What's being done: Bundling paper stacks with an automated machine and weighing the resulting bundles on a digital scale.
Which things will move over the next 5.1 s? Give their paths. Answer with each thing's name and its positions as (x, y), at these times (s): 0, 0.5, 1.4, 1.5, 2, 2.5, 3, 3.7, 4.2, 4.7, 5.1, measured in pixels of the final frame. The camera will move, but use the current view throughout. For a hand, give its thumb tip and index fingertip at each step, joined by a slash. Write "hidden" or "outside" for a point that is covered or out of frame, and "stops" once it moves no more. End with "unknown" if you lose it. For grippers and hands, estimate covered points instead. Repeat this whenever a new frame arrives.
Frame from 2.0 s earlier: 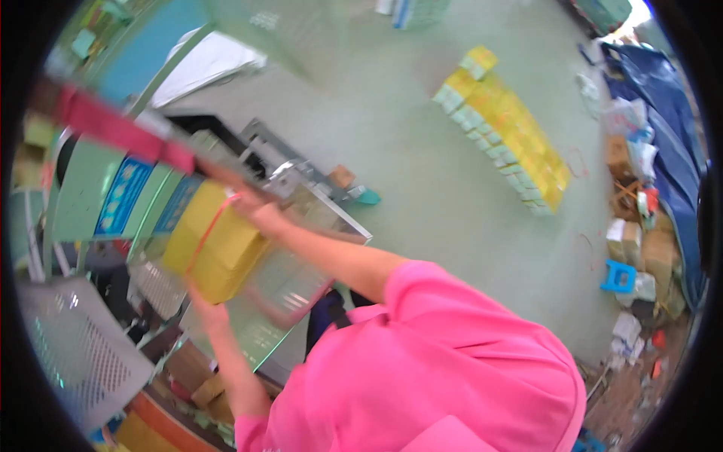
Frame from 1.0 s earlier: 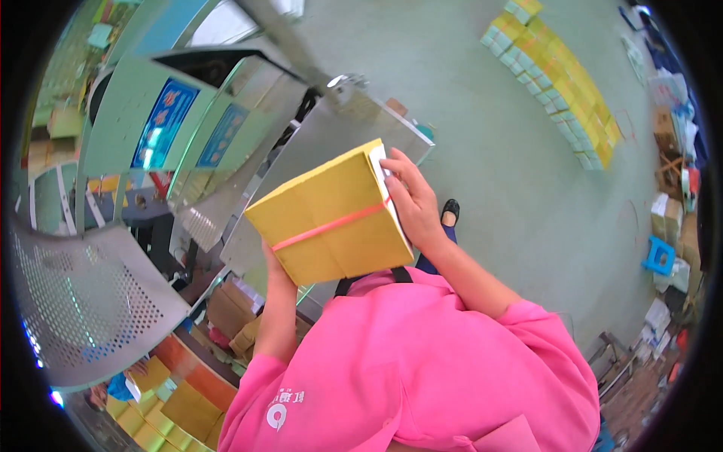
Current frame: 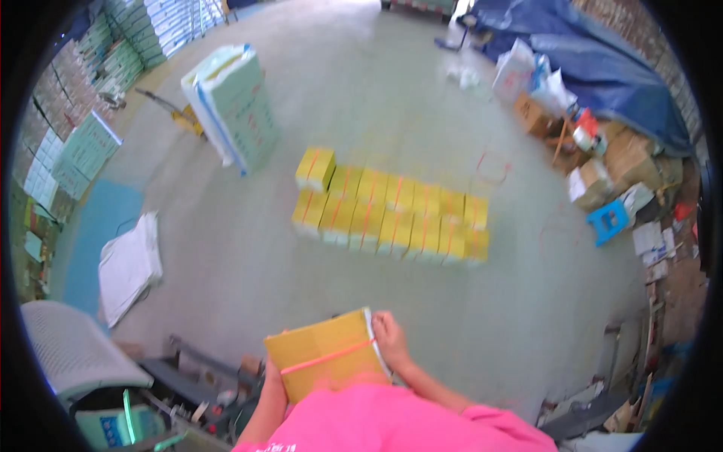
yellow paper bundle with red strap: (328, 355) (345, 253) (352, 173) (344, 170) (340, 168) (343, 169) (341, 168) (338, 162) hidden hidden hidden
left hand: (270, 336)/(290, 329) (297, 239)/(317, 245) (330, 195)/(340, 193) (327, 193)/(337, 191) (324, 193)/(333, 193) (333, 192)/(341, 193) (335, 190)/(342, 192) (268, 327)/(266, 333) (484, 299)/(486, 307) (484, 374)/(483, 370) (468, 416)/(466, 411)
right hand: (376, 322)/(375, 318) (388, 240)/(383, 243) (354, 155)/(359, 164) (347, 152)/(352, 162) (343, 157)/(347, 153) (350, 157)/(355, 161) (348, 161)/(352, 164) (348, 245)/(345, 250) (340, 263)/(337, 269) (356, 368)/(357, 367) (351, 414)/(351, 409)

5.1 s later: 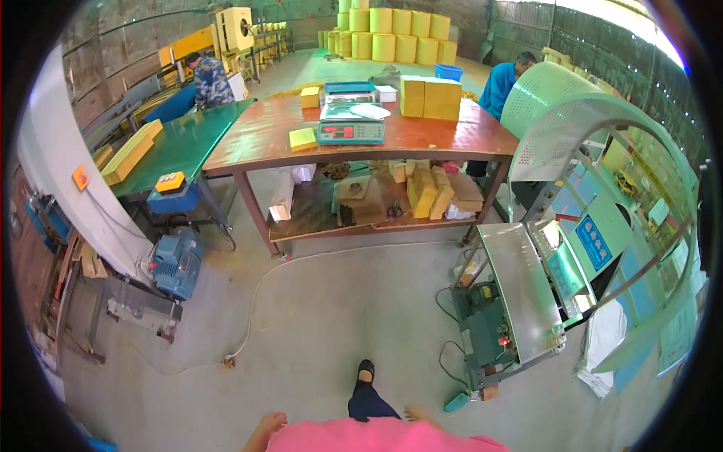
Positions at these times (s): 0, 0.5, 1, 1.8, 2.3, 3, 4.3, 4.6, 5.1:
yellow paper stack: (412, 97) (412, 97) (412, 97) (412, 97) (412, 97) (412, 97) (412, 97) (407, 107) (418, 125)
white paper sheet: (369, 111) (369, 111) (369, 111) (376, 118) (375, 112) (375, 113) (432, 134) (434, 133) (461, 139)
left hand: (281, 417)/(282, 419) (275, 357)/(274, 360) (319, 155)/(321, 158) (374, 125)/(362, 114) (376, 117)/(370, 114) (371, 108)/(371, 112) (406, 76)/(404, 76) (414, 89)/(411, 91) (430, 103)/(429, 106)
right hand: (403, 406)/(401, 408) (402, 308)/(402, 314) (364, 236)/(362, 238) (385, 121)/(388, 118) (382, 115)/(381, 109) (381, 116)/(380, 111) (446, 141)/(445, 141) (447, 142)/(447, 141) (457, 149)/(457, 148)

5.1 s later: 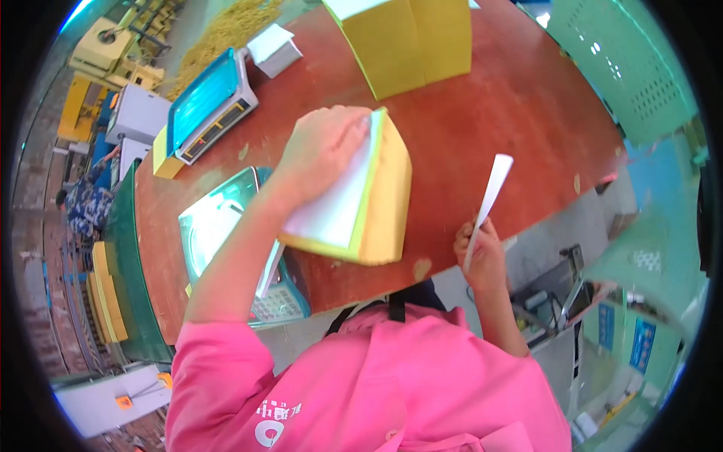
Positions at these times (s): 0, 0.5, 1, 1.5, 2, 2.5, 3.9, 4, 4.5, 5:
yellow paper stack: (356, 190) (377, 259) (471, 307) (515, 372) (514, 367) (528, 384) (530, 394) (530, 394) (529, 389) (556, 383)
white paper sheet: (488, 207) (420, 271) (509, 360) (543, 423) (540, 420) (536, 418) hidden hidden hidden hidden
left hand: (361, 123)/(364, 114) (361, 207)/(366, 156) (480, 294)/(491, 273) (526, 362)/(528, 359) (527, 353)/(525, 348) (550, 371)/(546, 370) (555, 385)/(556, 377) (557, 384)/(560, 374) (548, 373)/(547, 372) (556, 380)/(558, 373)
right hand: (476, 230)/(476, 218) (413, 297)/(406, 291) (504, 388)/(504, 382) (537, 441)/(539, 435) (529, 429)/(532, 423) (530, 423)/(535, 419) (549, 429)/(540, 420) (549, 428)/(539, 419) (549, 427)/(544, 419) (560, 427)/(564, 421)

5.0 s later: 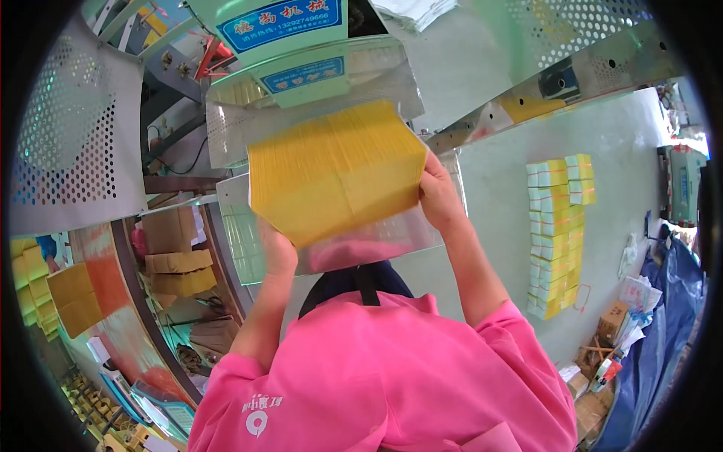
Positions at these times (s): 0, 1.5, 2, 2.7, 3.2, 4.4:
yellow paper stack: (337, 173) (368, 156) (381, 147) (351, 203) (354, 206) (351, 135)
left hand: (272, 210)/(280, 196) (308, 195)/(311, 177) (311, 183)/(317, 165) (269, 207)/(290, 209) (278, 221)/(294, 206) (271, 125)/(281, 110)
right hand: (411, 168)/(399, 162) (440, 185)/(444, 158) (433, 177)/(436, 164) (416, 177)/(413, 172) (426, 182)/(415, 163) (415, 120)/(405, 108)

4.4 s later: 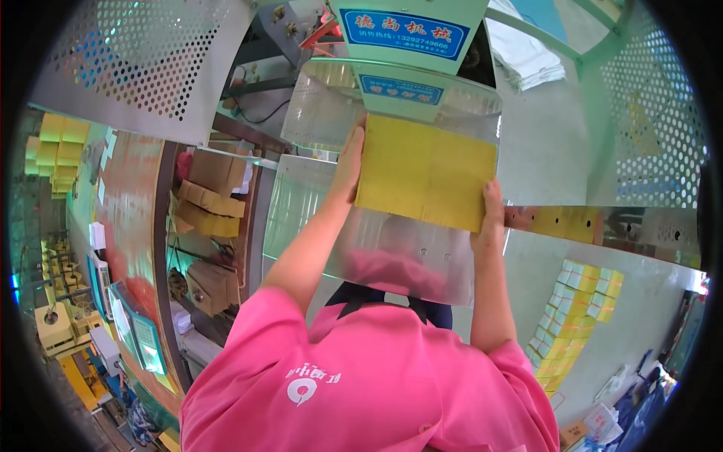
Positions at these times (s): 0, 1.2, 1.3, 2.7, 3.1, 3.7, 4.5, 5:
yellow paper stack: (426, 172) (428, 174) (428, 177) (413, 189) (386, 240) (398, 297) (493, 409) (553, 379)
left hand: (358, 128)/(373, 117) (365, 165)/(380, 153) (366, 167)/(381, 157) (356, 187)/(366, 179) (301, 214)/(316, 213) (380, 255)/(390, 257) (532, 391)/(521, 394) (580, 358)/(571, 365)
right hand: (488, 185)/(484, 168) (490, 188)/(485, 168) (489, 189)/(485, 169) (475, 202)/(463, 187) (460, 259)/(460, 258) (445, 316)/(444, 302) (493, 429)/(491, 420) (557, 396)/(556, 389)

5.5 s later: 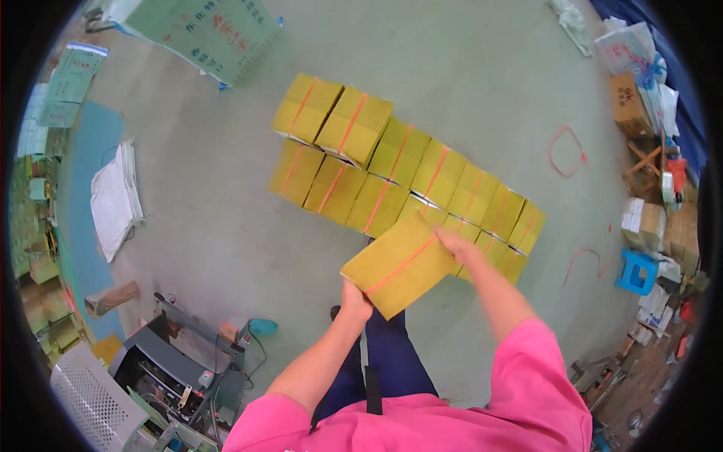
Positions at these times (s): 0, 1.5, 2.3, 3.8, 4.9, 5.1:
yellow paper stack: (401, 266) (406, 139) (406, 139) (406, 139) hidden hidden
left hand: (351, 262)/(371, 259) (315, 379)/(310, 378) outside/(371, 451) (233, 450)/(217, 447) (229, 436)/(213, 433) outside/(280, 447)
right hand: (429, 225)/(422, 234) (471, 320)/(472, 319) (267, 405)/(268, 402) (254, 384)/(247, 371) (272, 368)/(276, 367) (291, 386)/(295, 382)

